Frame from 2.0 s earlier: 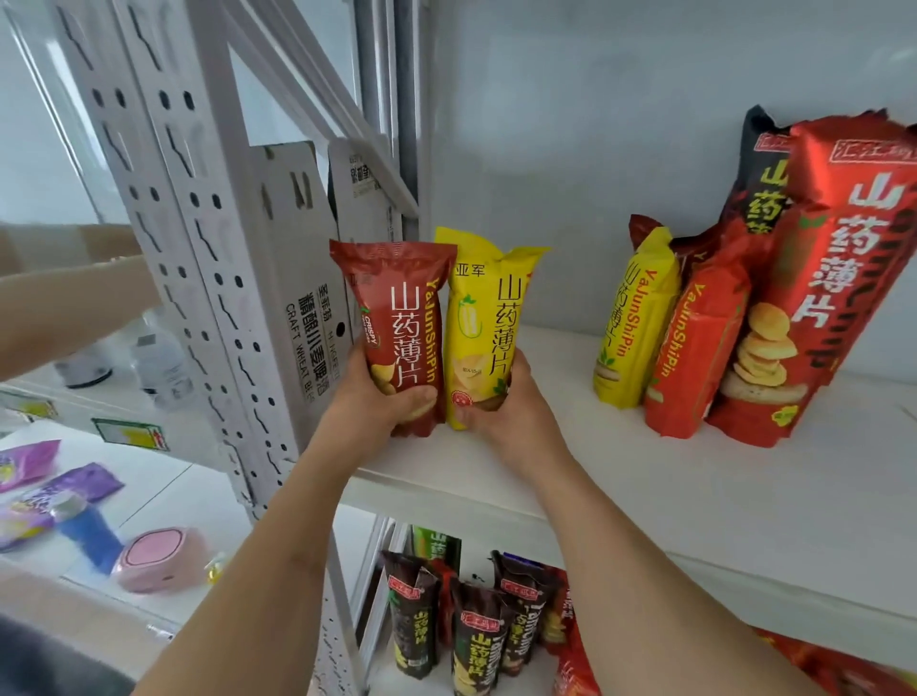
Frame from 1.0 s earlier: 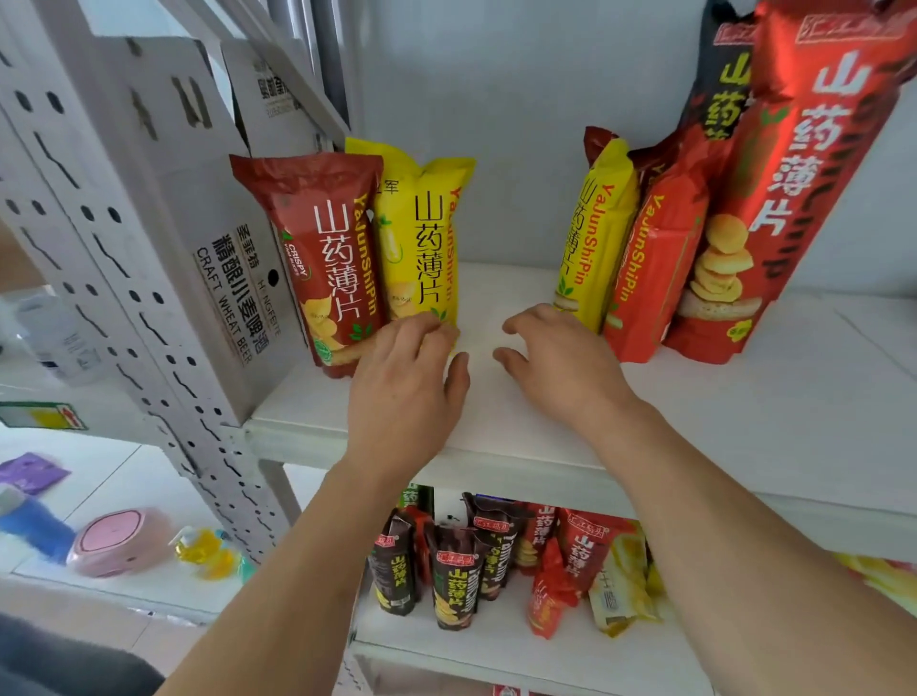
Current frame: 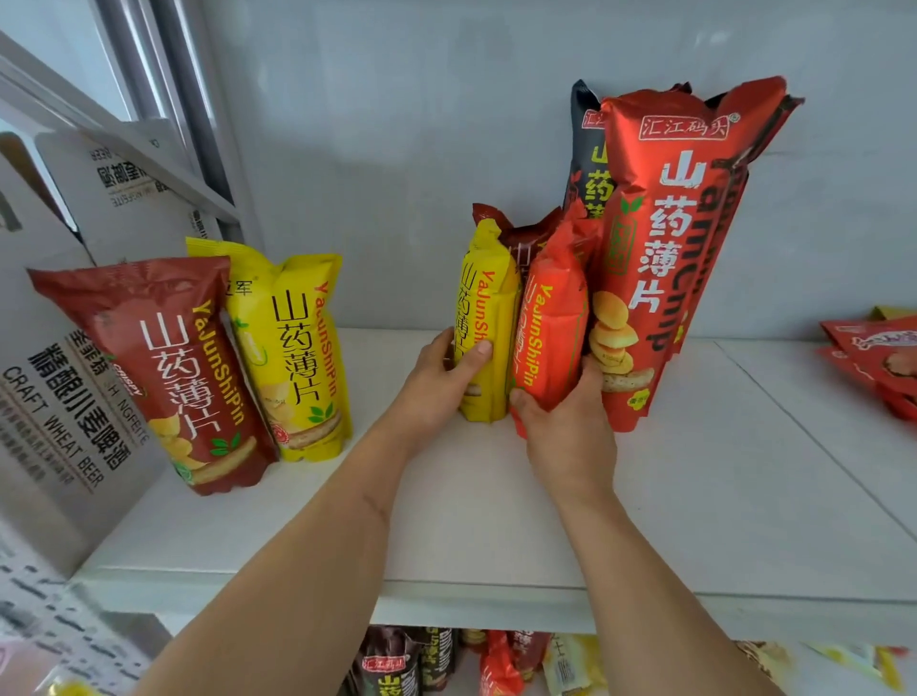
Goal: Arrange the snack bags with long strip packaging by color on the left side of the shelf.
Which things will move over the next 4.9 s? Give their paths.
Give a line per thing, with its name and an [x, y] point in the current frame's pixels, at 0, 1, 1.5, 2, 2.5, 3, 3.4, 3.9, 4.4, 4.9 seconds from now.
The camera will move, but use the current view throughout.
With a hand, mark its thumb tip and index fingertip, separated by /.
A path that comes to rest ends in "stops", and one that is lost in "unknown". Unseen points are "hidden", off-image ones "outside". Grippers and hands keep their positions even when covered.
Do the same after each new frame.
yellow yam chip bag: [486, 323] [405, 379] [270, 404] [254, 389] [243, 403] stops
bright red yam chip bag: [552, 319] [505, 377] [402, 403] [358, 391] [387, 357] stops
dark red yam chip bag: [523, 244] [523, 244] [523, 244] [523, 244] [523, 244] [523, 244] [522, 288] [509, 287] [492, 294] [511, 360]
bright red yam chip bag: hidden [566, 293] [566, 293] [566, 293] [566, 293] [566, 293] [588, 284] [601, 266] [590, 280] [580, 309]
left hand: [487, 342]/[482, 332] [433, 453]/[399, 419] [324, 477]/[250, 436] [314, 462]/[199, 429] [503, 423]/[469, 382] [522, 324]/[474, 308] [526, 321]/[471, 302] [542, 343]/[485, 306] [520, 352]/[459, 314] [540, 433]/[462, 371]
right hand: [513, 388]/[579, 350] [474, 462]/[519, 387] [397, 483]/[424, 407] [390, 467]/[411, 398] [534, 384]/[532, 363] [561, 359]/[573, 337] [545, 307]/[611, 296] [560, 252]/[649, 227] [555, 286]/[621, 287] [561, 308]/[572, 302]

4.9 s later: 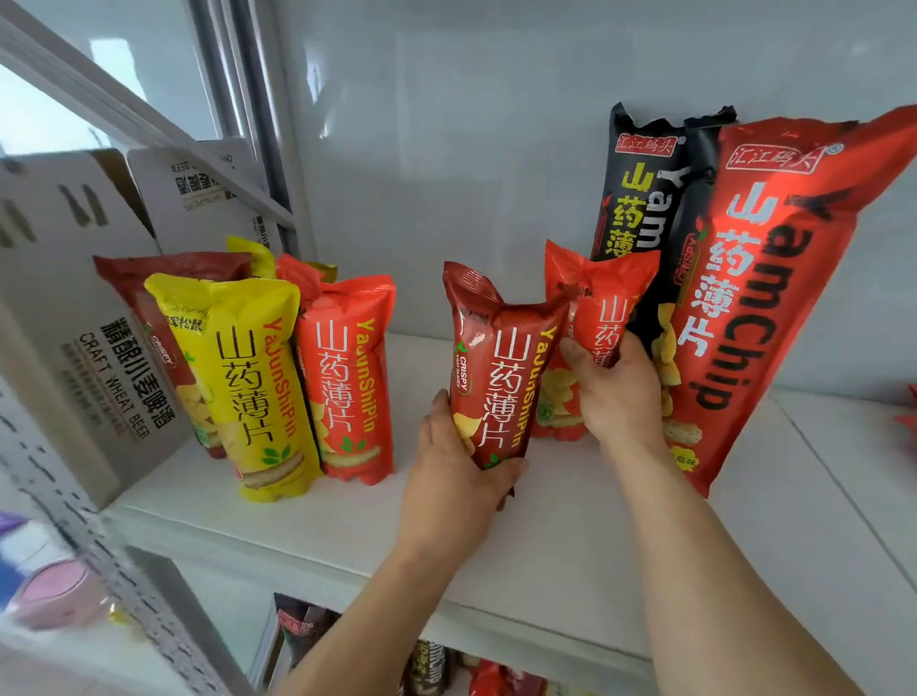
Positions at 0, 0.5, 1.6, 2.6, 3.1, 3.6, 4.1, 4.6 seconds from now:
dark red yam chip bag: [499, 380] [359, 427] [332, 428] stops
bright red yam chip bag: [590, 337] [457, 381] [407, 379] stops
tall red YamChip bag: [745, 294] [745, 294] [745, 294] [745, 294] [742, 306] [812, 317] [849, 312] [830, 311]
tall black YamChip bag: [691, 237] [691, 237] [691, 237] [691, 237] [691, 237] [710, 270] [719, 279] [673, 272]
tall black YamChip bag: [636, 215] [636, 215] [636, 215] [636, 215] [636, 215] [636, 215] [636, 215] [633, 236]
left hand: [524, 459]/[456, 385] [420, 495]/[302, 437] [398, 556]/[371, 507] [710, 452]/[625, 391] [619, 331]/[619, 341] [674, 326]/[647, 321] [718, 344]/[667, 314] [668, 350]/[633, 308]
right hand: [563, 334]/[581, 330] [432, 401]/[456, 360] [465, 505]/[476, 461] [806, 410]/[834, 350] [677, 373]/[784, 320] [767, 394]/[837, 328] [759, 422]/[849, 365] [761, 420]/[829, 380]

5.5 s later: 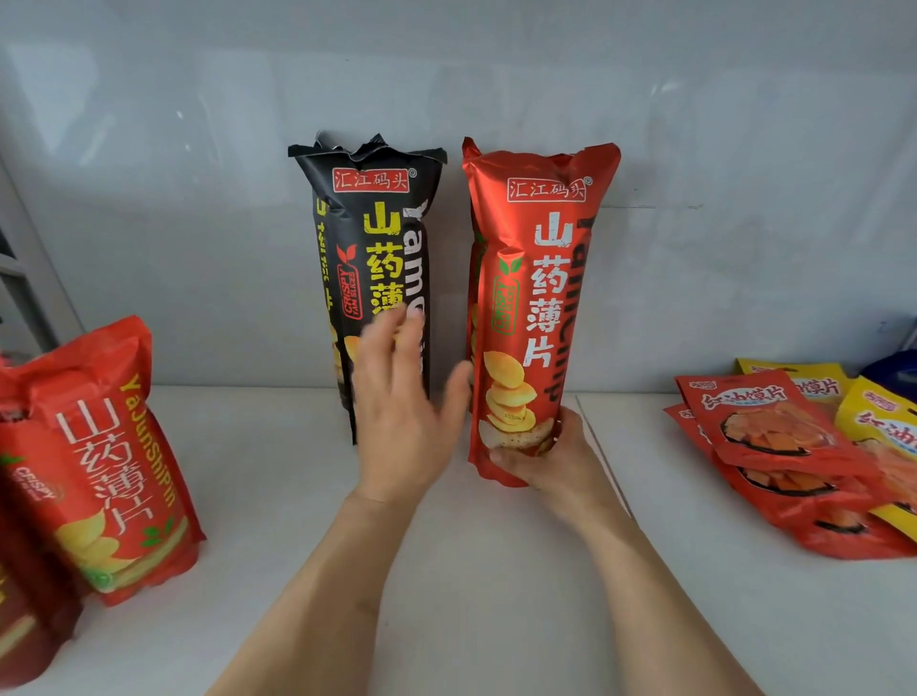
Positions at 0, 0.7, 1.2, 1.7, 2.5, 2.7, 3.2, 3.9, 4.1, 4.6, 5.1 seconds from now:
tall red YamChip bag: [530, 309] [511, 298] [511, 295] [513, 299] [516, 309] stops
tall black YamChip bag: [381, 287] [381, 287] [381, 287] [381, 287] [383, 306] [387, 304] [391, 304] [395, 299] [395, 298] [394, 299] [393, 308]
tall black YamChip bag: [327, 280] [327, 280] [327, 280] [327, 280] [319, 257] [325, 257] [342, 244] [348, 284] stops
left hand: [459, 359]/[405, 312] [540, 363]/[492, 335] [533, 373]/[495, 346] [501, 408]/[466, 381] [317, 300]/[315, 312] [316, 295]/[338, 309] [340, 311]/[371, 327] [374, 344]/[374, 322] [377, 346]/[375, 324] [381, 397]/[357, 364] [194, 607]/[198, 564]
right hand: [486, 450]/[534, 399] [481, 433]/[520, 390] [486, 430]/[519, 385] [493, 457]/[550, 412] [360, 445]/[432, 389] [357, 442]/[416, 386] [361, 440]/[437, 390] [360, 430]/[439, 390] [361, 431]/[437, 390] [375, 455]/[433, 415] [276, 517]/[299, 486]

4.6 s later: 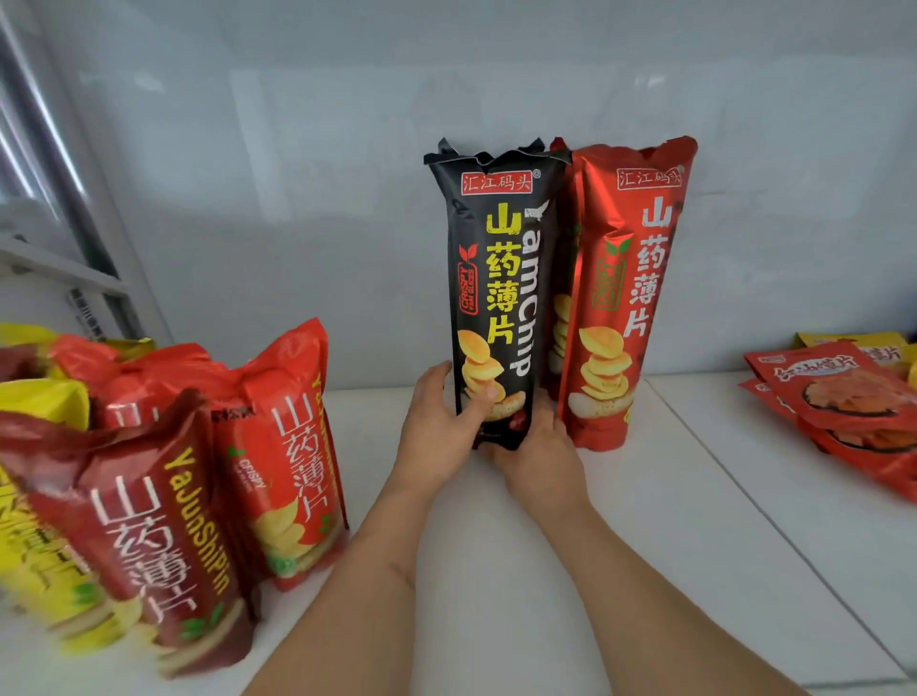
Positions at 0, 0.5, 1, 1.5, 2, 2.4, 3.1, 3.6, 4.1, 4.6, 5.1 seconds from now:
dark red yam chip bag: [21, 364] [21, 364] [21, 364] outside outside outside outside outside outside outside [368, 565]
dark red yam chip bag: [150, 538] [150, 538] [150, 538] [166, 518] [138, 530] [152, 524] [125, 529] [105, 533] [88, 560] [361, 558] [497, 546]
left hand: [492, 388]/[456, 360] [394, 584]/[377, 548] [94, 620]/[101, 593] outside outside outside outside outside outside outside [367, 644]/[342, 570]
right hand: [483, 445]/[528, 404] [436, 501]/[441, 474] [154, 638]/[233, 551] [71, 670]/[221, 559] [57, 675]/[211, 561] [90, 652]/[219, 550] [76, 652]/[230, 550] [73, 651]/[227, 555] [85, 671]/[220, 553] [329, 648]/[410, 526] [504, 540]/[481, 494]

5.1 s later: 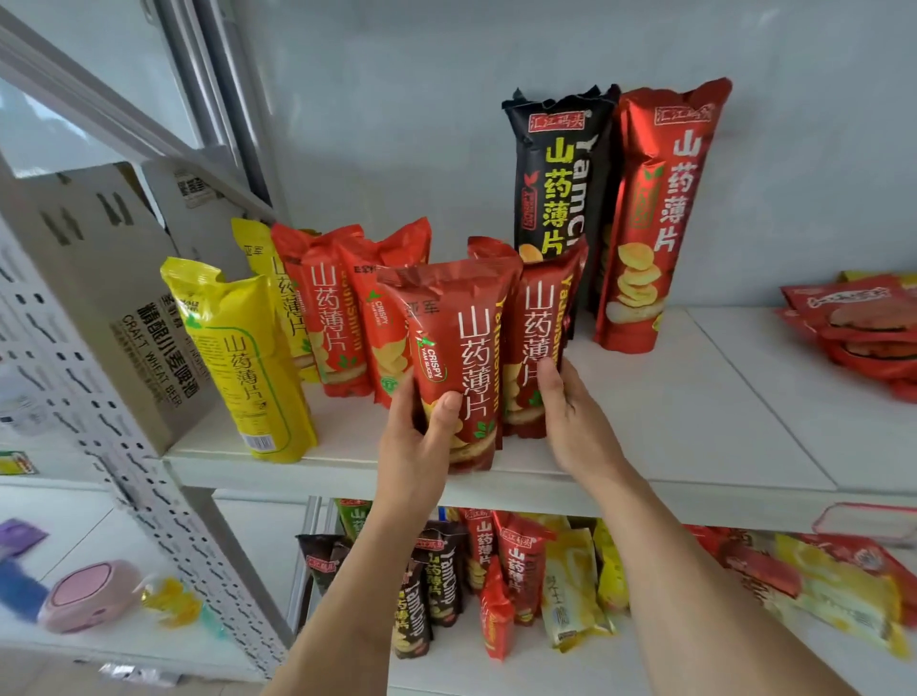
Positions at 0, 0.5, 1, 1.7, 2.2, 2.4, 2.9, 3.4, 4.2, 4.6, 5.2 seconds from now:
dark red yam chip bag: [456, 362] [484, 359] [489, 354] [500, 345] [479, 321] [471, 310] [473, 288] [472, 277] [479, 281] [450, 249] [476, 269]
dark red yam chip bag: [536, 337] [527, 318] [502, 245] [486, 241] [497, 228] [495, 223] [500, 213] [501, 205] [476, 202] [464, 201] [464, 201]
left hand: [457, 388]/[441, 360] [467, 386]/[466, 356] [491, 372]/[475, 352] [545, 247]/[483, 161] [498, 284]/[491, 234] [480, 272]/[484, 219] [472, 254]/[473, 229] [475, 243]/[469, 224] [536, 100]/[510, 67] [534, 176]/[505, 150] [482, 263]/[462, 275]
right hand: [542, 356]/[529, 339] [542, 342]/[517, 337] [523, 330]/[508, 333] [463, 421]/[540, 361] [449, 387]/[515, 349] [441, 371]/[507, 340] [441, 344]/[499, 323] [453, 335]/[503, 331] [455, 335]/[504, 331] [485, 345]/[500, 340] [474, 336]/[499, 340]

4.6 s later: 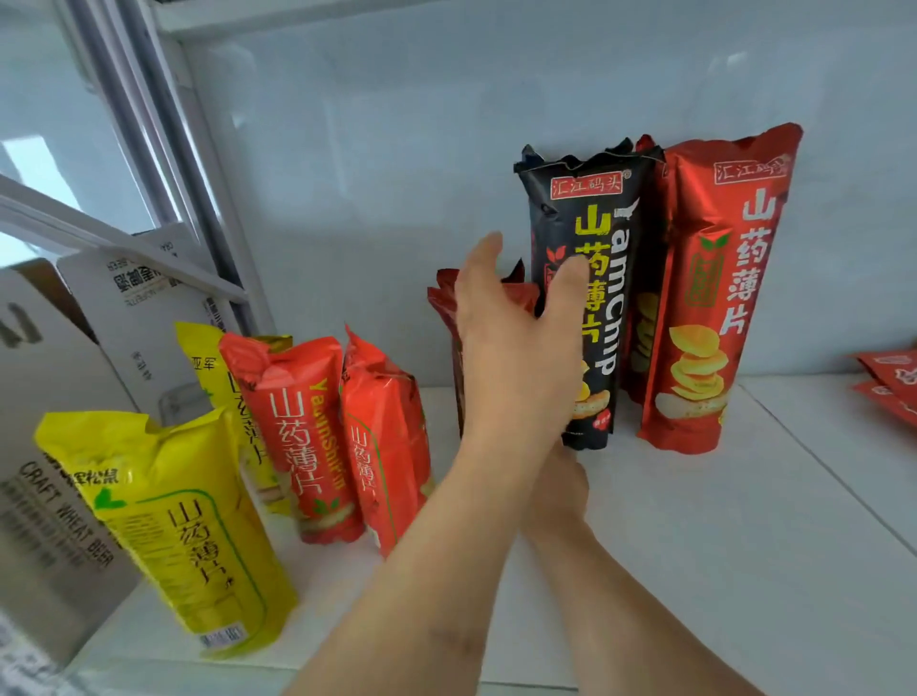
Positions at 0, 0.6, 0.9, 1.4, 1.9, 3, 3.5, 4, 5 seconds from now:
dark red yam chip bag: [456, 333] [490, 357] [493, 353] [495, 345] [495, 350] stops
yellow yam chip bag: [183, 528] [183, 528] [183, 528] [183, 528] [183, 528] [156, 482] [93, 489] stops
bright red yam chip bag: [301, 438] [301, 438] [301, 438] [301, 438] [301, 438] [301, 438] [290, 441] [303, 422] [325, 431]
bright red yam chip bag: [387, 438] [387, 438] [387, 438] [387, 438] [387, 438] [343, 411] [338, 407] [339, 407] [350, 435]
left hand: [579, 266]/[533, 230] [499, 358]/[472, 361] [503, 363]/[483, 358] [506, 362]/[487, 354] [479, 381]/[448, 381] [229, 534]/[94, 505] [281, 515]/[185, 464] [303, 470]/[213, 443] [320, 482]/[281, 447]
right hand: [506, 451]/[524, 441] [491, 437]/[521, 438] [499, 428]/[524, 428] [503, 418]/[523, 409] [507, 433]/[517, 430] [346, 485]/[392, 431] [355, 476]/[395, 427] [364, 469]/[399, 423] [372, 467]/[396, 424]

